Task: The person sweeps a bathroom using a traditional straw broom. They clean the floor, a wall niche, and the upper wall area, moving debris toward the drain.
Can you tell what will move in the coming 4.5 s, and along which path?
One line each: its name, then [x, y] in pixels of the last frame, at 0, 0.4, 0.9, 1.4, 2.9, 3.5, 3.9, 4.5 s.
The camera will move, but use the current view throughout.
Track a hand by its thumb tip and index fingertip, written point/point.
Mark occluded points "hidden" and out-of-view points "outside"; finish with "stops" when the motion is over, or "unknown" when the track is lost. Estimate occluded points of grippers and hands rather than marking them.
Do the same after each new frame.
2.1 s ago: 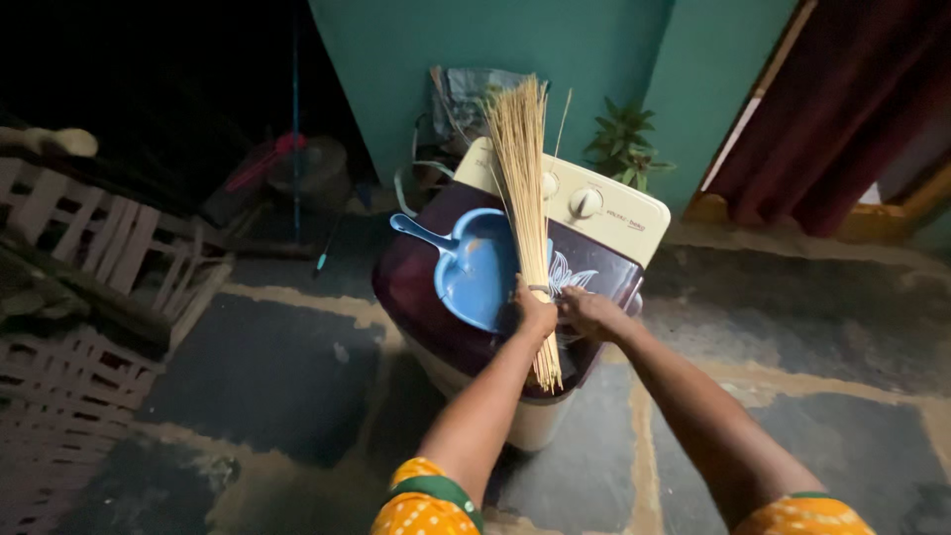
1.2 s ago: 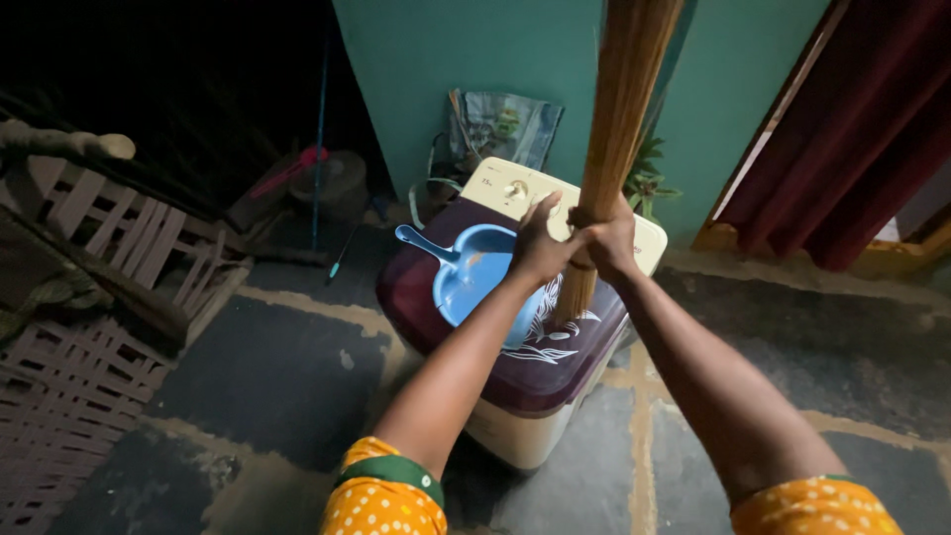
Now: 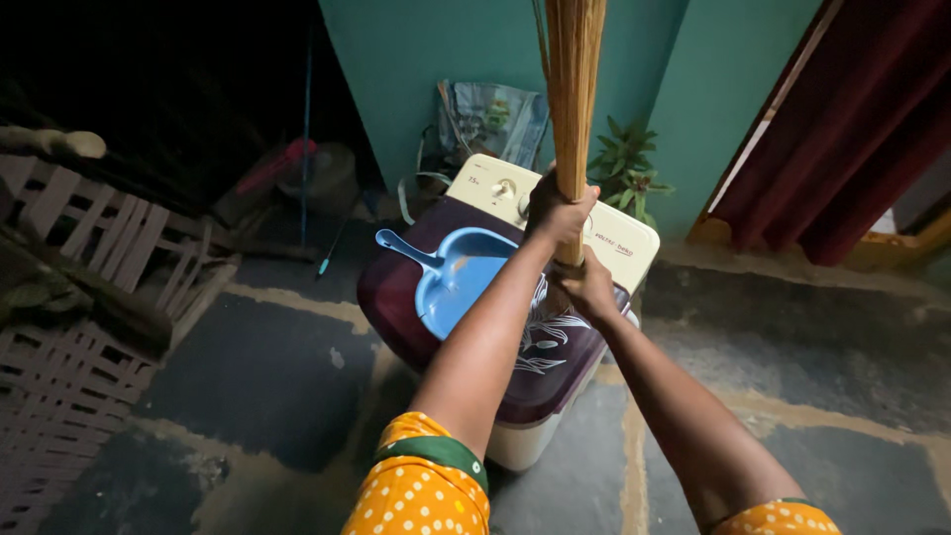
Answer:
straw broom: [572, 149] [622, 186] [607, 200] [571, 203] [573, 203] [587, 233] [570, 233] [621, 282]
left hand: [597, 189]/[579, 169] [630, 230]/[620, 194] [608, 237]/[605, 217] [554, 239]/[553, 223] [562, 282]/[574, 278] [603, 303]/[607, 316] [608, 259]/[609, 269] [658, 325]/[661, 331]
right hand: [552, 276]/[569, 248] [580, 245]/[620, 223] [586, 230]/[585, 217] [537, 249]/[549, 240] [529, 303]/[559, 292] [534, 330]/[586, 298] [519, 337]/[606, 323] [551, 345]/[647, 325]

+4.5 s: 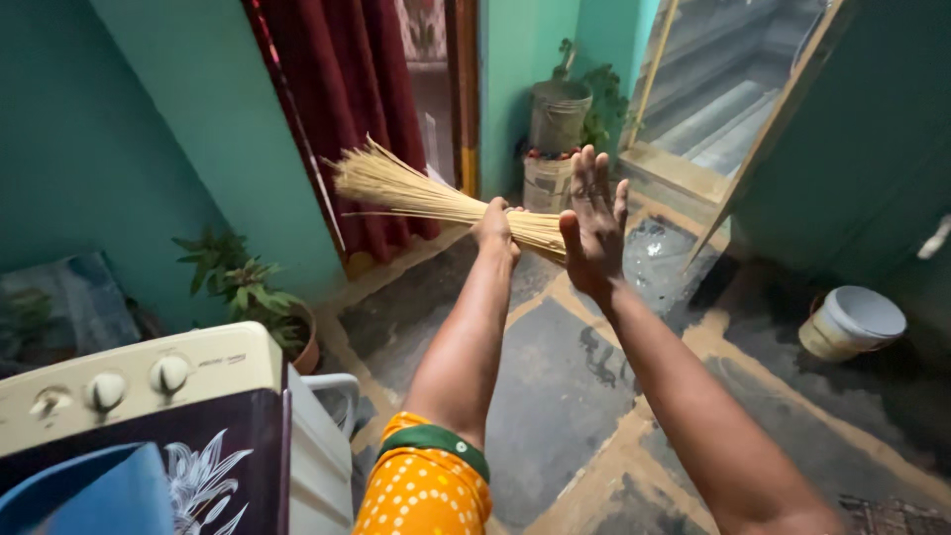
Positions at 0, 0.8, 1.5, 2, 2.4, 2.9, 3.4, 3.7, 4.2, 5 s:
straw broom: [453, 207] [501, 209] [600, 152] [582, 131] [597, 124] [637, 112] [673, 111] [696, 109] [648, 103] [715, 180]
left hand: [504, 205]/[504, 209] [538, 212]/[541, 217] [636, 171]/[619, 173] [626, 173]/[608, 172] [645, 172]/[629, 175] [677, 159]/[658, 155] [699, 142]/[679, 132] [714, 134]/[695, 123] [706, 137]/[689, 136] [694, 168]/[693, 197]
right hand: [564, 215]/[581, 155] [606, 200]/[602, 180] [627, 227]/[620, 211] [636, 227]/[639, 218] [661, 224]/[658, 208] [691, 206]/[688, 197] [705, 193]/[709, 187] [707, 192]/[713, 194] [719, 180]/[707, 189] [731, 171]/[720, 171]

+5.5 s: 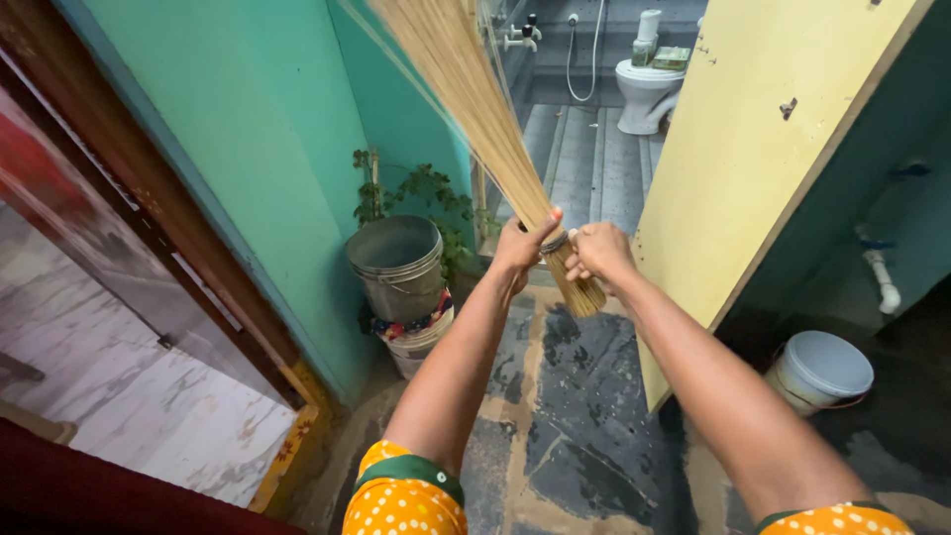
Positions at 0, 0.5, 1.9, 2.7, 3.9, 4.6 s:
straw broom: [513, 171] [545, 221] [587, 228] [572, 142] [598, 69] [625, 46]
left hand: [554, 215]/[541, 215] [536, 215]/[569, 240] [563, 216]/[594, 250] [602, 230]/[587, 215] [467, 155]/[494, 146] [501, 108]/[530, 102]
right hand: [574, 235]/[567, 250] [597, 192]/[591, 210] [617, 195]/[609, 201] [606, 213]/[606, 223] [547, 110]/[554, 113] [587, 62]/[596, 64]

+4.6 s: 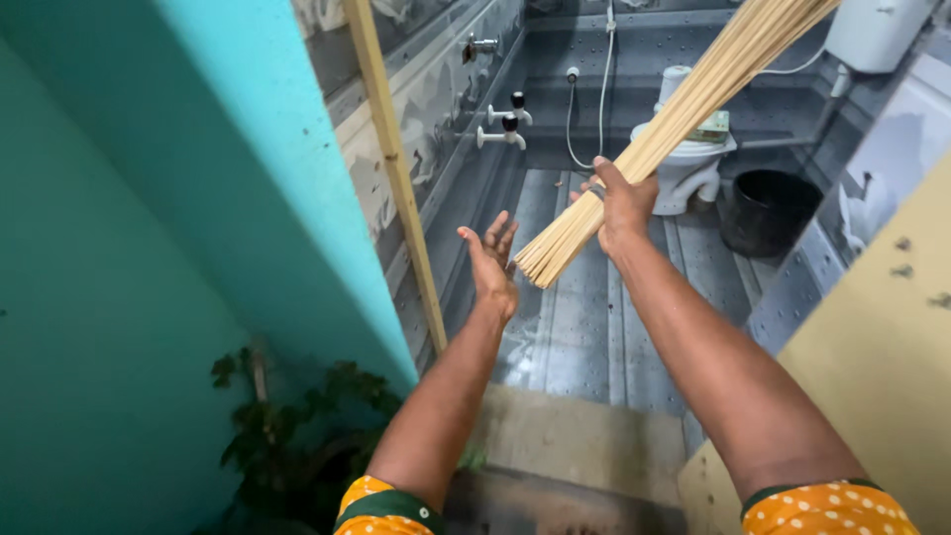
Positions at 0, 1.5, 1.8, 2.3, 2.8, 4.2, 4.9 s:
straw broom: [661, 137] [767, 75] [762, 60] [765, 3] outside outside outside
left hand: [458, 231]/[505, 213] [687, 116]/[677, 94] [688, 112]/[682, 96] [718, 47]/[717, 29] outside outside outside
right hand: [597, 161]/[611, 163] [733, 119]/[762, 113] [733, 127]/[759, 127] [787, 46]/[806, 30] outside outside outside

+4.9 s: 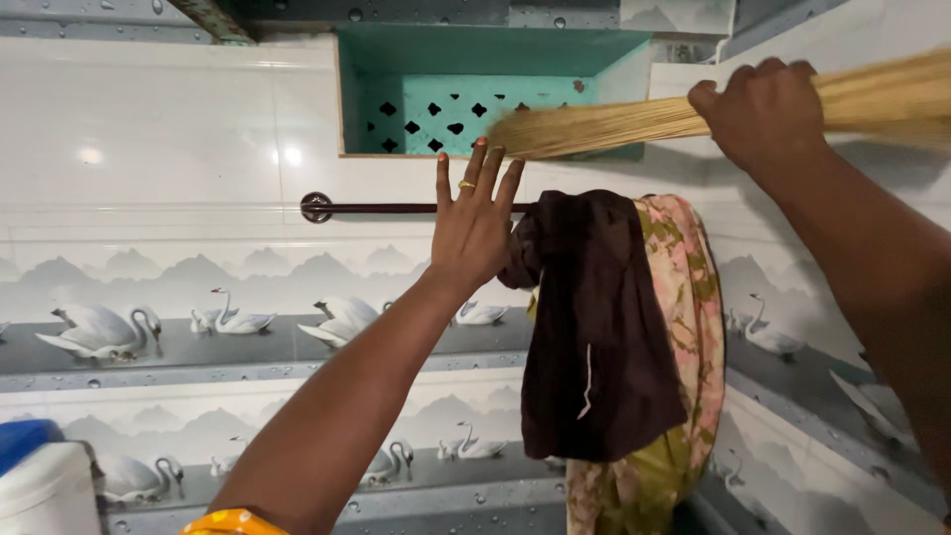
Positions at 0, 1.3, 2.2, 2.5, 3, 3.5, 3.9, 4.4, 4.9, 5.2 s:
straw broom: [706, 114] [600, 155] [564, 148] [557, 109] [579, 136] [682, 129] [569, 130] [576, 132] [557, 139] [593, 168]
left hand: [505, 220]/[515, 160] [509, 186]/[511, 126] [473, 192]/[466, 131] [477, 188]/[470, 126] [480, 194]/[472, 135] [471, 190]/[468, 136] [471, 188]/[472, 117] [430, 196]/[445, 130] [424, 196]/[431, 129] [417, 201]/[427, 137]
right hand: [721, 104]/[727, 94] [598, 166]/[601, 156] [560, 171]/[559, 151] [570, 131]/[569, 122] [573, 158]/[567, 138] [626, 150]/[633, 129] [590, 155]/[585, 137] [594, 151]/[581, 123] [574, 159]/[567, 132] [590, 182]/[595, 170]

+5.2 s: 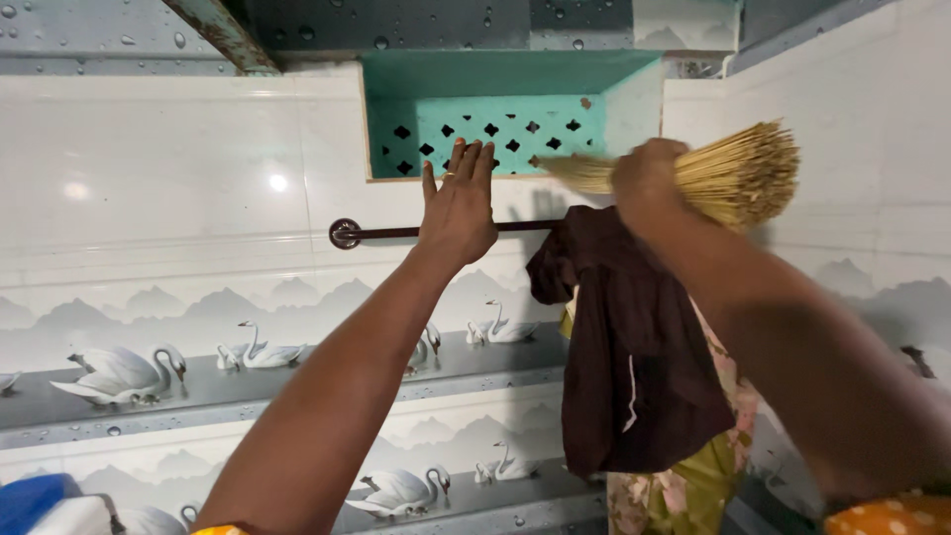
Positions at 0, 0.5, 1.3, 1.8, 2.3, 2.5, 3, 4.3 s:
straw broom: [646, 175] [601, 185] [493, 197] [541, 180] [527, 211] [483, 213] [636, 195] [577, 111]
left hand: [473, 214]/[484, 146] [482, 216]/[489, 151] [442, 202]/[440, 141] [422, 208]/[414, 148] [410, 208]/[402, 144] [407, 202]/[402, 138] [413, 208]/[415, 145] [460, 204]/[460, 148]
right hand: [644, 190]/[647, 177] [608, 208]/[605, 184] [495, 220]/[500, 200] [530, 166]/[528, 176] [509, 206]/[512, 212] [468, 208]/[472, 206] [634, 217]/[643, 200] [588, 123]/[566, 97]

